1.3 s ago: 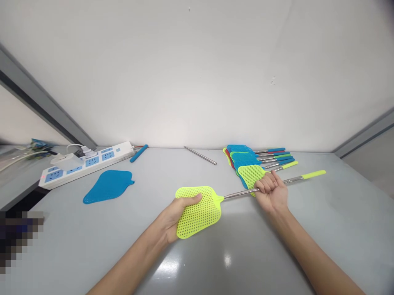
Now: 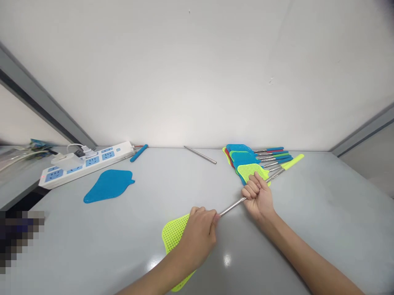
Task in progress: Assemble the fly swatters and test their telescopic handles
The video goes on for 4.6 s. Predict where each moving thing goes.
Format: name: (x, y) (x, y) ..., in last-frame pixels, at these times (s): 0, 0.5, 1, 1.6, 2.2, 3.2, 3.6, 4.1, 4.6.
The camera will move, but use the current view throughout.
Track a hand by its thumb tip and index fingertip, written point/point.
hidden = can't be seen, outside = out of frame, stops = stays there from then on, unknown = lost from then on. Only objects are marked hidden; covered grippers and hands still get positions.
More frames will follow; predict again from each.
lime green telescopic fly swatter: (227, 211) (223, 214) (224, 216) (224, 202) (230, 210) (220, 210) (218, 210) (219, 201) (221, 202)
left hand: (218, 215)/(213, 233) (215, 216)/(209, 235) (217, 216)/(209, 236) (219, 210)/(217, 229) (222, 219)/(222, 237) (217, 213)/(211, 231) (216, 209)/(213, 229) (219, 205)/(215, 225) (222, 208)/(214, 222)
right hand: (257, 173)/(260, 188) (251, 179)/(256, 194) (250, 180)/(254, 196) (251, 160)/(249, 166) (251, 161)/(254, 177) (238, 176)/(238, 192) (235, 176)/(236, 191) (228, 173)/(228, 180) (228, 173)/(230, 179)

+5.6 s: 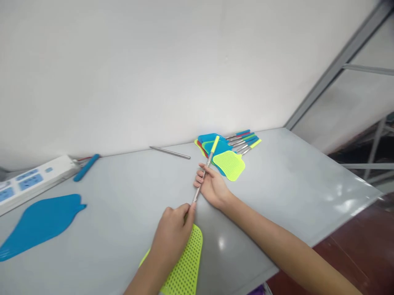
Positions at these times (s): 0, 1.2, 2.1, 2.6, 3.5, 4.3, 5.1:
lime green telescopic fly swatter: (195, 199) (194, 199) (196, 204) (197, 202) (199, 207) (194, 203) (182, 194)
left hand: (195, 207)/(188, 226) (190, 207)/(188, 219) (190, 211)/(188, 229) (191, 209)/(188, 227) (192, 214)/(190, 231) (191, 209)/(185, 226) (175, 200)/(178, 205)
right hand: (206, 166)/(203, 165) (218, 162)/(223, 176) (217, 168)/(223, 185) (215, 167)/(222, 184) (220, 166)/(227, 179) (218, 162)/(222, 172) (230, 157)/(234, 167)

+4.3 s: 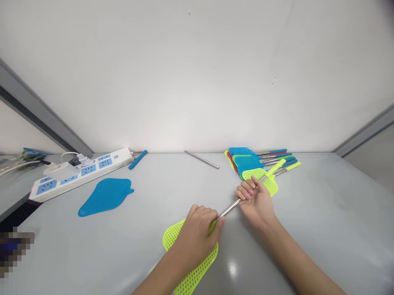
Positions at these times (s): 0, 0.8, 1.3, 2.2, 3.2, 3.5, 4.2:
lime green telescopic fly swatter: (224, 213) (212, 200) (210, 204) (210, 205) (216, 194) (214, 195) (213, 197)
left hand: (221, 218)/(213, 233) (206, 205)/(207, 210) (211, 207)/(205, 213) (210, 206)/(206, 213) (221, 194)/(210, 201) stops
right hand: (252, 177)/(255, 188) (265, 174)/(268, 186) (257, 183)/(264, 196) (258, 184)/(264, 196) (262, 180)/(265, 193) (261, 181)/(265, 194) (259, 183)/(264, 195)

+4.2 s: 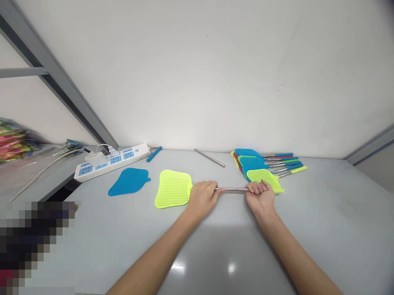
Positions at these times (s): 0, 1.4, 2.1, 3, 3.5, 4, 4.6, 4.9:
lime green telescopic fly swatter: (218, 189) (223, 197) (218, 199) (217, 200) stops
left hand: (222, 188)/(216, 193) (226, 194)/(220, 201) (223, 197)/(219, 205) (229, 196)/(221, 207) (231, 195)/(218, 202) stops
right hand: (261, 180)/(265, 192) (262, 181)/(269, 191) (263, 181)/(267, 194) (256, 181)/(262, 196) (252, 180)/(258, 193) stops

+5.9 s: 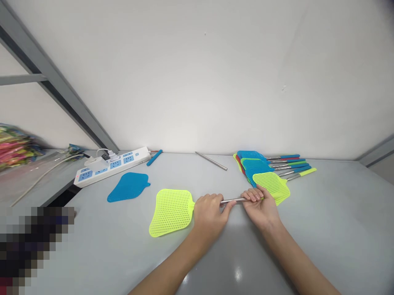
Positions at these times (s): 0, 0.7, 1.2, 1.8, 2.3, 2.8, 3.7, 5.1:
lime green telescopic fly swatter: (217, 202) (218, 202) (220, 196) (223, 206) (218, 210) (215, 205) (216, 195) (192, 195)
left hand: (233, 202)/(223, 209) (232, 201)/(225, 209) (226, 197)/(226, 201) (224, 206)/(227, 214) (224, 210)/(228, 219) (237, 208)/(239, 199) (209, 187)/(218, 193) (183, 169)/(189, 174)
right hand: (258, 184)/(263, 198) (260, 184)/(265, 198) (263, 184)/(271, 194) (270, 186)/(273, 203) (258, 191)/(263, 210) (258, 183)/(264, 196) (269, 179)/(267, 188) (215, 210)/(201, 223)

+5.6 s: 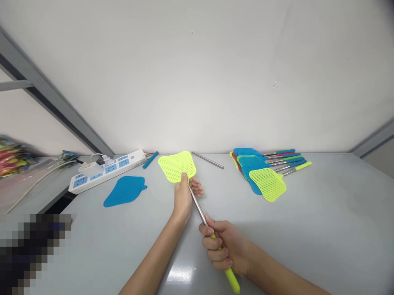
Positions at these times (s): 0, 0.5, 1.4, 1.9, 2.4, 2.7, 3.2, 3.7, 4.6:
lime green telescopic fly swatter: (195, 201) (203, 201) (207, 205) (208, 205) (213, 207) (212, 206) (213, 206) (213, 206) (211, 183)
left hand: (187, 173)/(198, 182) (193, 176)/(204, 187) (196, 182)/(206, 196) (200, 183)/(210, 198) (204, 186)/(217, 201) (202, 184)/(216, 199) (204, 184)/(218, 197) (204, 184)/(214, 193) (194, 178)/(205, 176)
right hand: (208, 216)/(214, 233) (214, 214)/(222, 227) (216, 215)/(225, 227) (215, 214)/(223, 227) (217, 209)/(224, 222) (216, 207)/(222, 221) (216, 202)/(214, 219) (216, 202)/(211, 216) (233, 191)/(222, 181)

